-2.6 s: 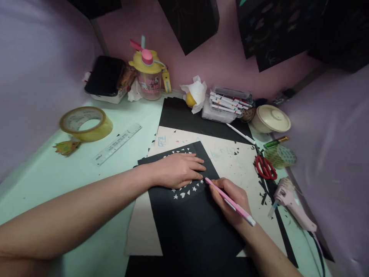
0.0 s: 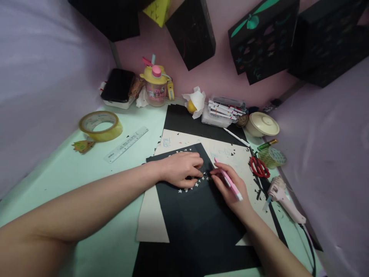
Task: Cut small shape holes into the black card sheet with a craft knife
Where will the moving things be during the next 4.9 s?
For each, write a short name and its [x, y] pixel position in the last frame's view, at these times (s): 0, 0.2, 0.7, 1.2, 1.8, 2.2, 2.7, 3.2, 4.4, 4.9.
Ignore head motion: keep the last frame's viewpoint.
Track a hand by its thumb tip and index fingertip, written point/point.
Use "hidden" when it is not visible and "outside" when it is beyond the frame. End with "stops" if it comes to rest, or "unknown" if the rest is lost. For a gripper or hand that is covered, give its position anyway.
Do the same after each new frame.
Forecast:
pink craft knife: [229, 181] [221, 181] [236, 165] [244, 169] [238, 171] [251, 175] [224, 177] [223, 179] stops
black card sheet with cut-out shapes: [195, 202] [195, 202] [195, 202] [194, 203] [200, 192] [204, 193] [201, 198] stops
left hand: [197, 180]/[202, 178] [196, 183]/[202, 181] [195, 182]/[203, 181] [201, 173]/[202, 167] [205, 183]/[200, 157] [204, 198]/[196, 165] [199, 189]/[195, 166] [196, 188]/[196, 162] stops
right hand: [214, 177]/[214, 165] [210, 176]/[206, 165] [223, 161]/[225, 151] [234, 162]/[233, 152] [231, 164]/[221, 160] [230, 171]/[226, 168] [210, 172]/[209, 173] [209, 173]/[208, 174] stops

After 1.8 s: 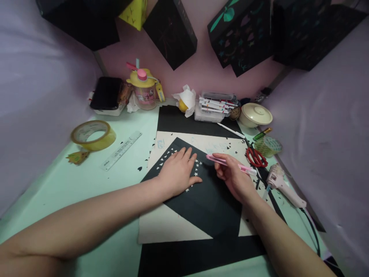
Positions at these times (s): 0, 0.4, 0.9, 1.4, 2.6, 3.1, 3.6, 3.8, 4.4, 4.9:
pink craft knife: [232, 164] [244, 167] [220, 172] [219, 174] [218, 177] [219, 175] [221, 172] [220, 173] [224, 166] [223, 167]
left hand: [202, 180]/[195, 155] [202, 195]/[192, 163] [197, 187]/[192, 164] [194, 186]/[192, 160] [194, 185]/[192, 159] [194, 186]/[192, 161] [194, 186]/[192, 160] [194, 185]/[192, 161] [193, 186]/[195, 164] [193, 189]/[197, 169]
right hand: [225, 158]/[215, 155] [223, 165]/[220, 163] [206, 168]/[205, 169] [205, 169]/[204, 171] [205, 171]/[204, 174] [205, 170]/[204, 173] [206, 168]/[205, 171] [206, 169]/[205, 172] [210, 163]/[210, 166] [211, 163]/[210, 166]

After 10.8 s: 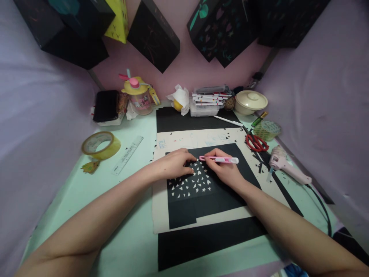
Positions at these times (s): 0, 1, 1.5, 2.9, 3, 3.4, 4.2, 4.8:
pink craft knife: [219, 159] [219, 158] [222, 156] [235, 152] [245, 150] [242, 146] [235, 152] [228, 160]
black card sheet with cut-out shapes: [208, 182] [208, 182] [208, 182] [209, 177] [208, 162] [211, 157] [194, 163] [190, 155]
left hand: [193, 171]/[198, 161] [194, 171]/[198, 161] [195, 165]/[195, 155] [192, 159]/[192, 148] [191, 149]/[191, 145] [209, 175]/[206, 182] [213, 210]/[203, 173] [209, 197]/[198, 163]
right hand: [206, 158]/[205, 160] [206, 158]/[206, 159] [210, 154]/[209, 155] [223, 149]/[222, 150] [230, 145]/[231, 146] [228, 144]/[228, 145] [220, 149]/[219, 150] [214, 158]/[210, 159]

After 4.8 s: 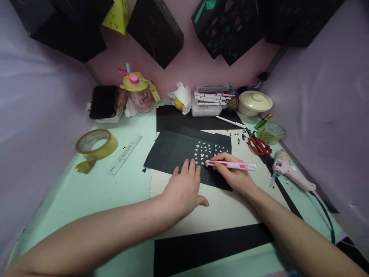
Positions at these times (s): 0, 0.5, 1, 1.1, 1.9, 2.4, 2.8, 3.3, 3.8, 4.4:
pink craft knife: [231, 165] [230, 168] [229, 171] [229, 172] [227, 173] [224, 184] [226, 185] [228, 186] [225, 185] [228, 186]
black card sheet with cut-out shapes: [191, 158] [195, 158] [200, 159] stops
left hand: [209, 203]/[199, 166] [199, 198]/[199, 167] [190, 186]/[201, 168] [189, 185]/[201, 168] [187, 184]/[200, 169] [183, 176]/[200, 169] stops
right hand: [216, 162]/[211, 162] [213, 165]/[212, 167] [212, 169]/[211, 170] [211, 170]/[210, 170] [210, 171]/[209, 172] [210, 176]/[206, 177] [210, 176]/[208, 179] [212, 177]/[210, 180] [209, 176]/[208, 178] [211, 177]/[210, 180]

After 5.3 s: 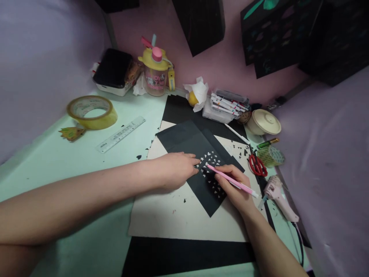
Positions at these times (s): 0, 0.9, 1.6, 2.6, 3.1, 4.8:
pink craft knife: [232, 181] [227, 180] [226, 186] [227, 184] [228, 184] [231, 180]
left hand: [184, 177]/[196, 174] [184, 177]/[197, 174] [183, 176]/[196, 174] [183, 175]/[196, 175] [183, 175]/[196, 176] [193, 173]/[191, 176]
right hand: [217, 175]/[216, 172] [213, 174]/[210, 178] [213, 180]/[210, 181] [213, 179]/[211, 181] [213, 178]/[213, 183] [217, 178]/[214, 176]

